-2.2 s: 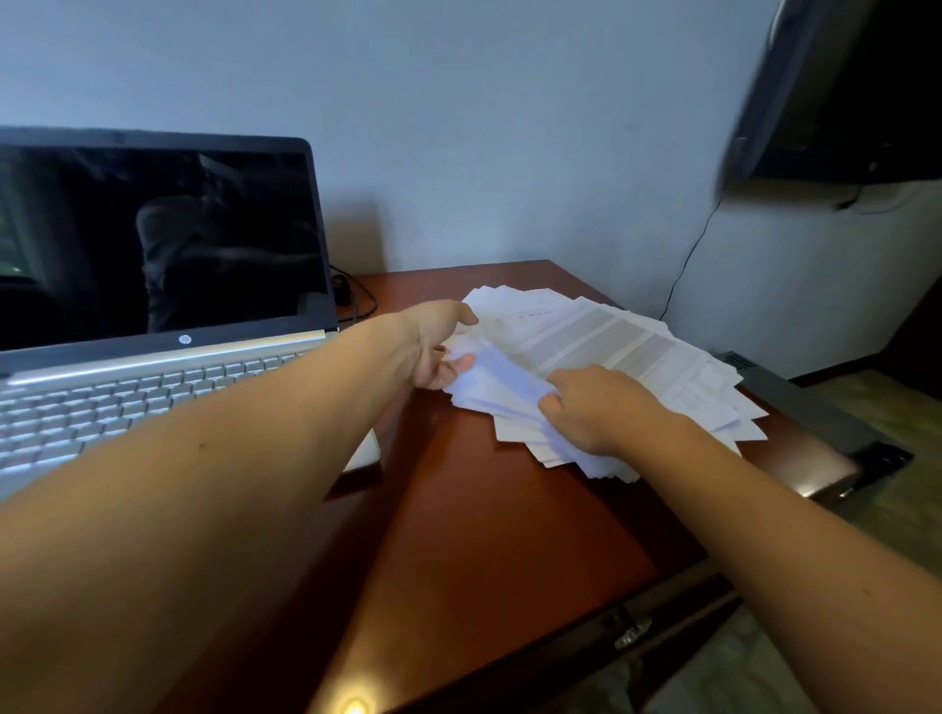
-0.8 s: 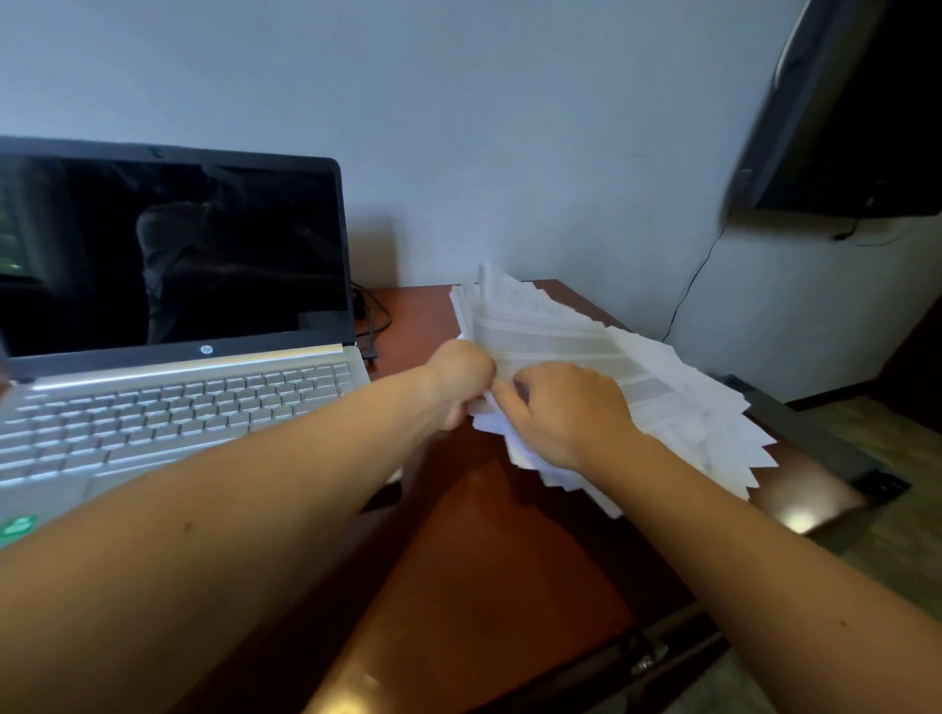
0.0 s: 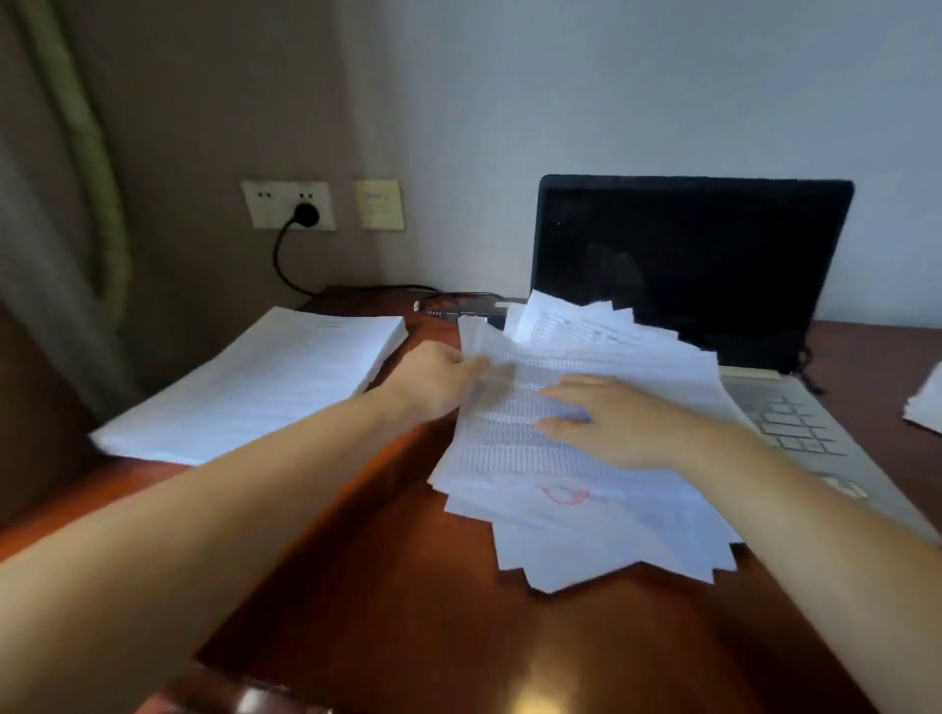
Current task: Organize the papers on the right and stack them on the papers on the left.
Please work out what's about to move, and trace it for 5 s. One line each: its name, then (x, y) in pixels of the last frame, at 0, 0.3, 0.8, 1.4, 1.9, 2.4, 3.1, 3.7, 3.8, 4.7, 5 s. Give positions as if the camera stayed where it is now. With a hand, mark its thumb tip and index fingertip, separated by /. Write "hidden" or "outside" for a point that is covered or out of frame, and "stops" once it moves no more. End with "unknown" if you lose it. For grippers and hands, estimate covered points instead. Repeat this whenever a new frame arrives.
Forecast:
bunch of sheets with printed tables and red stamp: (596, 420) (631, 422) (659, 424) (661, 420) (664, 417) (657, 418) (666, 412) (617, 383) (617, 370) (599, 386) (597, 386)
bunch of mostly blank white sheets: (589, 552) (611, 543) (604, 556) (564, 518) stops
left hand: (495, 354)/(482, 391) (535, 380)/(498, 411) (533, 415)/(498, 447) (527, 402)/(494, 444) (520, 374)/(483, 432) (504, 374)/(475, 417) (483, 416)/(459, 447) (466, 351)/(466, 387) (458, 340)/(462, 389) (433, 339)/(438, 380) (428, 336)/(432, 353)
right hand: (537, 418)/(537, 381) (565, 408)/(576, 372) (545, 431)/(548, 382) (521, 473)/(530, 384) (589, 395)/(579, 405) (579, 403)/(555, 368) (598, 423)/(581, 390) (561, 424)/(534, 391) (588, 404)/(558, 382) (570, 415)/(547, 392) (573, 412)/(549, 384)

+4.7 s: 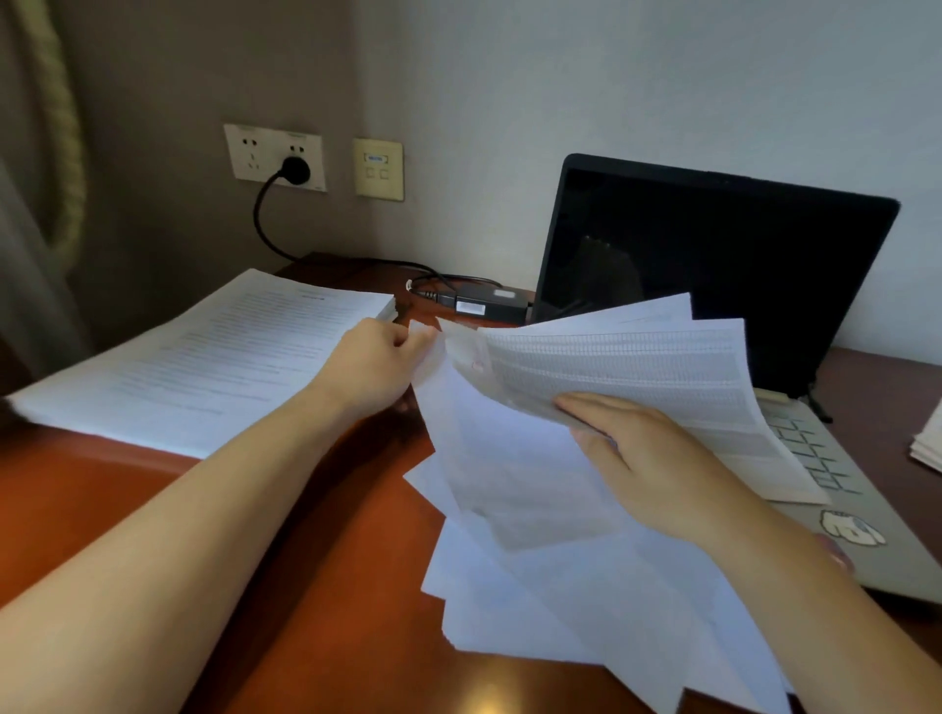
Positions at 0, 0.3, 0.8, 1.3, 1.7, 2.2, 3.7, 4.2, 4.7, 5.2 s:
bunch of sheets with printed tables and red stamp: (611, 395) (607, 395) (597, 394) (630, 380) (596, 386) (616, 376) (659, 216) (652, 238) (624, 257) (330, 313)
left hand: (429, 324)/(430, 370) (424, 320)/(426, 339) (405, 303)/(412, 337) (460, 387)/(436, 400) (424, 342)/(434, 348) (373, 290)/(436, 319) (572, 228)/(575, 188) (581, 245)/(585, 246) (539, 238)/(553, 236) (258, 276)/(276, 261)
right hand: (577, 424)/(551, 395) (580, 422)/(554, 387) (534, 469)/(515, 389) (604, 409)/(567, 370) (573, 456)/(541, 408) (576, 423)/(544, 404) (720, 214)/(738, 177) (687, 251)/(699, 223) (682, 248)/(674, 228) (427, 313)/(413, 294)

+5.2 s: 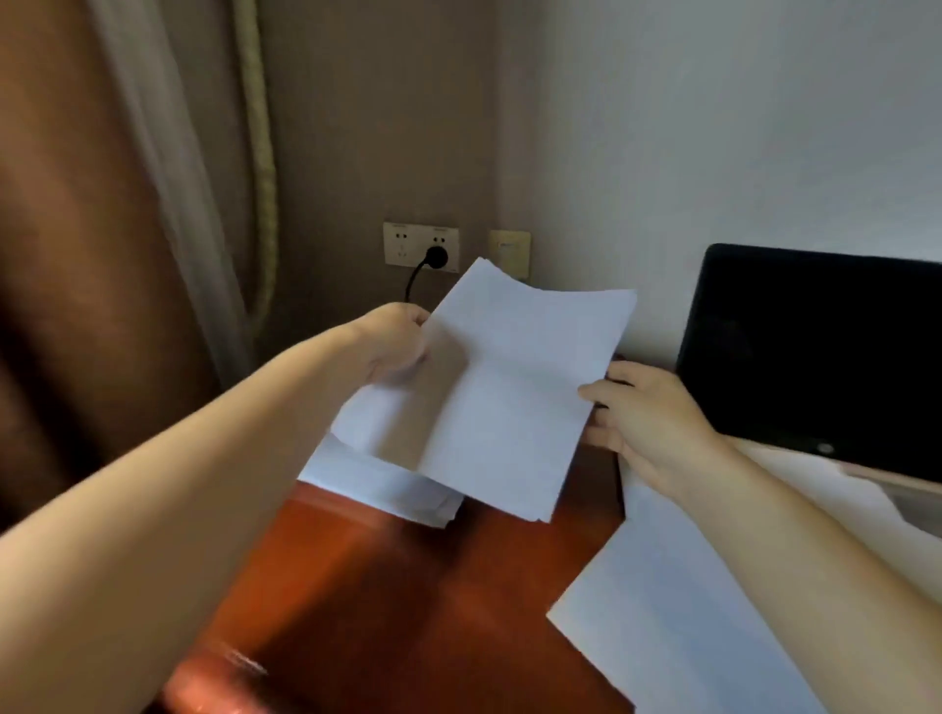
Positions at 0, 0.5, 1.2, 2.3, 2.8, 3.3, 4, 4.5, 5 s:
bunch of sheets with printed tables and red stamp: (493, 390) (433, 431) (377, 422) stops
bunch of mostly blank white sheets: (721, 589) (721, 589) (770, 623) (867, 569) (844, 555) (837, 478) (867, 522) (818, 549) (839, 545)
left hand: (432, 356)/(444, 343) (379, 394)/(367, 382) (666, 441)/(640, 464) (691, 489)/(668, 512) (674, 486)/(681, 506) (853, 570)/(885, 580) (638, 451)/(622, 488) (683, 454)/(674, 485) (679, 480)/(675, 484)
right hand: (581, 393)/(568, 376) (450, 433)/(467, 416) (714, 592)/(674, 515) (761, 623)/(736, 478) (816, 511)/(807, 528) (727, 444)/(753, 460) (801, 498)/(834, 550) (770, 475)/(777, 521) (759, 525)/(785, 542)

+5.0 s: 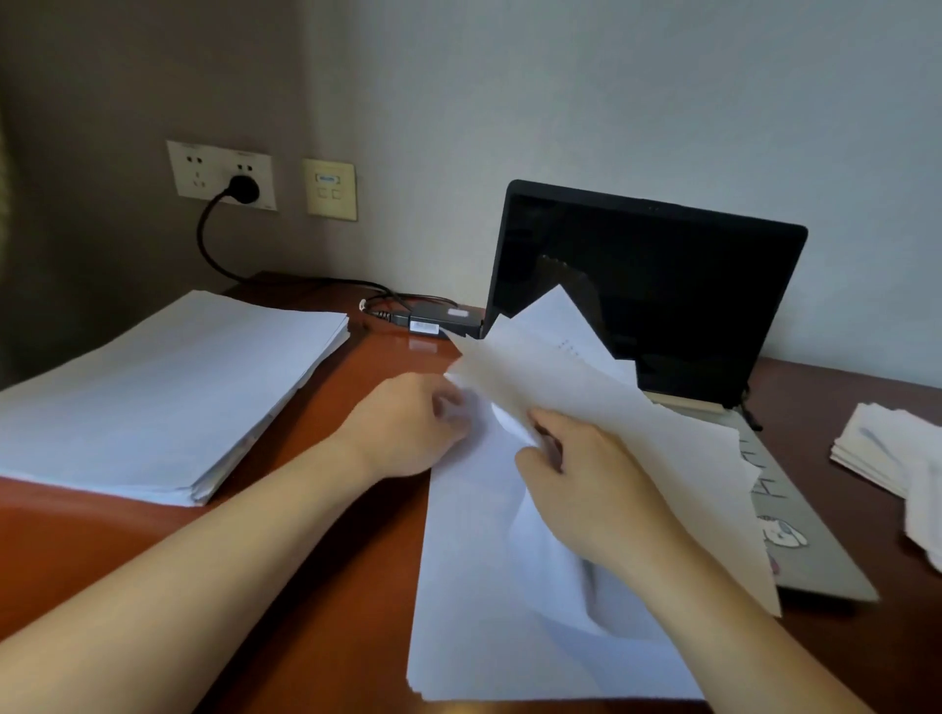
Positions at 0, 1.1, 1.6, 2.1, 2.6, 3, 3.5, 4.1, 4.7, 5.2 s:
bunch of mostly blank white sheets: (603, 456) (560, 457) (540, 445) (553, 277) (580, 235) (576, 237) (563, 295) (576, 265) (327, 369) (208, 397)
left hand: (474, 416)/(473, 420) (448, 350)/(457, 374) (477, 401)/(493, 366) (460, 216)/(468, 189) (494, 213)/(503, 197) (501, 216)/(504, 208) (519, 264)/(516, 256) (522, 281)/(523, 274) (232, 332)/(249, 328) (137, 350)/(129, 346)
right hand: (528, 449)/(546, 461) (538, 405)/(499, 405) (581, 396)/(604, 328) (660, 284)/(653, 269) (673, 253)/(668, 223) (668, 246)/(674, 218) (650, 268)/(655, 238) (609, 293)/(613, 265) (425, 367)/(400, 346) (233, 376)/(276, 338)

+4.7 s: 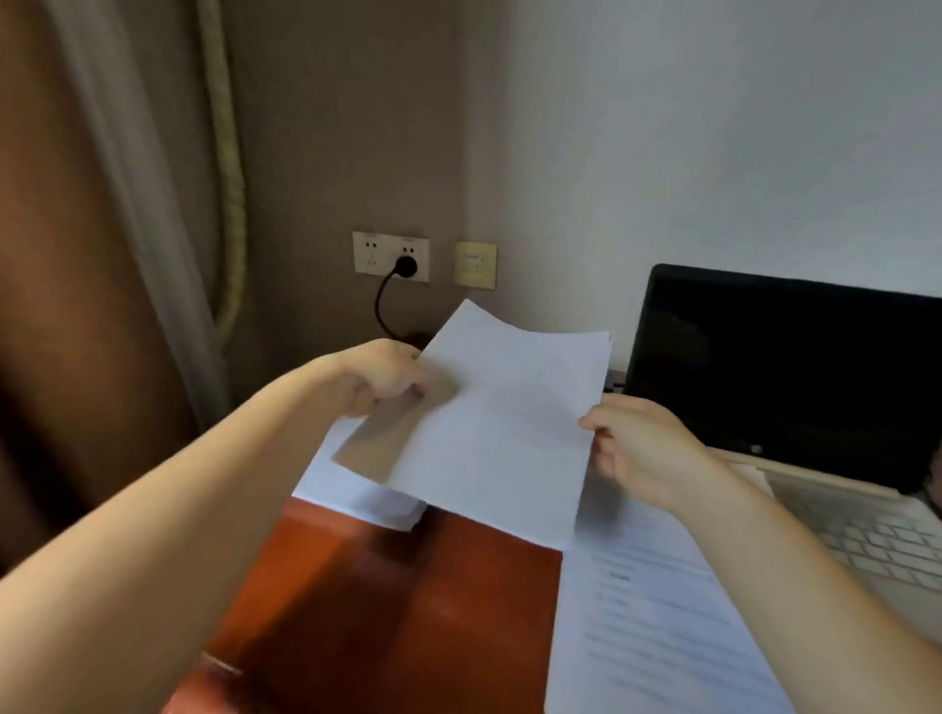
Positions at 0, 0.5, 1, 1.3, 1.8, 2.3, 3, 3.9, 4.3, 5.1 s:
bunch of mostly blank white sheets: (493, 427) (391, 442) (349, 429) stops
bunch of sheets with printed text: (662, 611) (662, 611) (685, 608) (696, 592) (652, 565) (716, 611) (736, 607) (710, 597) (700, 589) (702, 473)
left hand: (427, 394)/(435, 390) (346, 401)/(334, 396) (582, 451)/(542, 492) (623, 489)/(588, 503) (587, 430)/(567, 467) (670, 467)/(668, 498) (639, 481)/(630, 507) (635, 450)/(614, 506) (643, 468)/(639, 488) (629, 420)/(630, 387)
right hand: (582, 432)/(561, 412) (422, 428)/(447, 396) (632, 501)/(647, 502) (662, 514)/(663, 478) (694, 487)/(698, 461) (677, 479)/(667, 511) (725, 457)/(744, 520) (699, 487)/(718, 523) (693, 487)/(719, 531) (779, 454)/(818, 415)

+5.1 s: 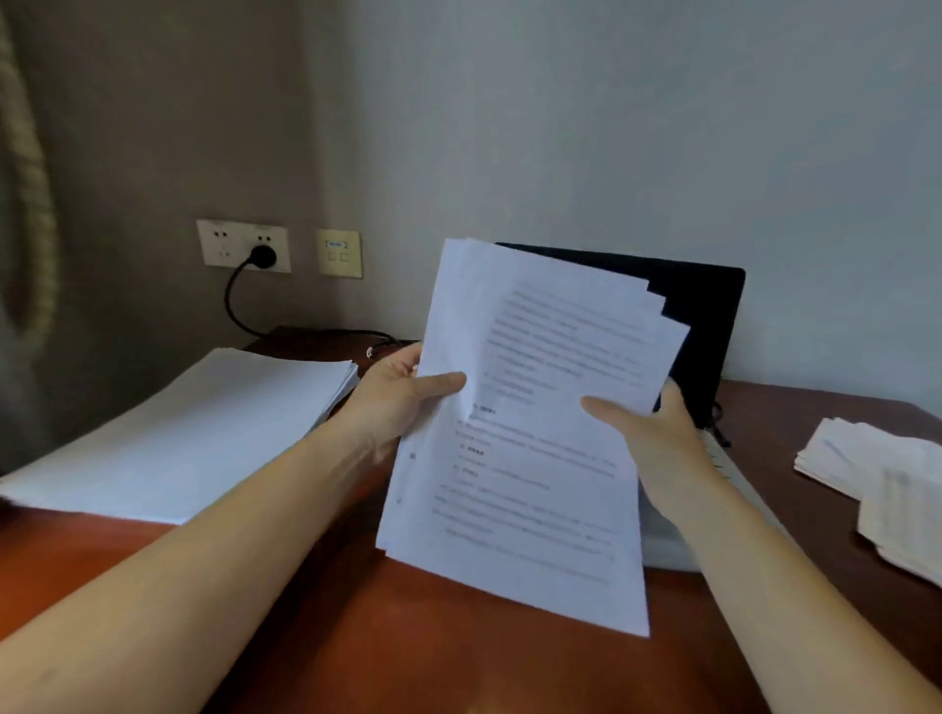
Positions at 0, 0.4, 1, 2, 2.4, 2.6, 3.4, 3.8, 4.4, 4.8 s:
bunch of sheets with printed text: (530, 427) (569, 286) (496, 355) (215, 443) (238, 457) (267, 469) (346, 302) (343, 323) (335, 327) (358, 316)
thick stack of printed papers: (169, 517) (169, 517) (169, 517) (169, 517) (178, 471) (215, 479) (257, 286) (261, 307) (235, 310) (229, 279)
left hand: (464, 386)/(466, 356) (486, 251)/(483, 237) (427, 306)/(433, 301) (175, 389)/(167, 398) (188, 425)/(185, 428) (222, 414)/(210, 418) (267, 263)/(274, 245) (229, 265)/(245, 285) (224, 228)/(217, 217) (279, 189)/(197, 48)
right hand: (586, 401)/(621, 366) (647, 269)/(652, 246) (563, 331)/(552, 305) (275, 389)/(288, 388) (296, 394)/(329, 394) unknown

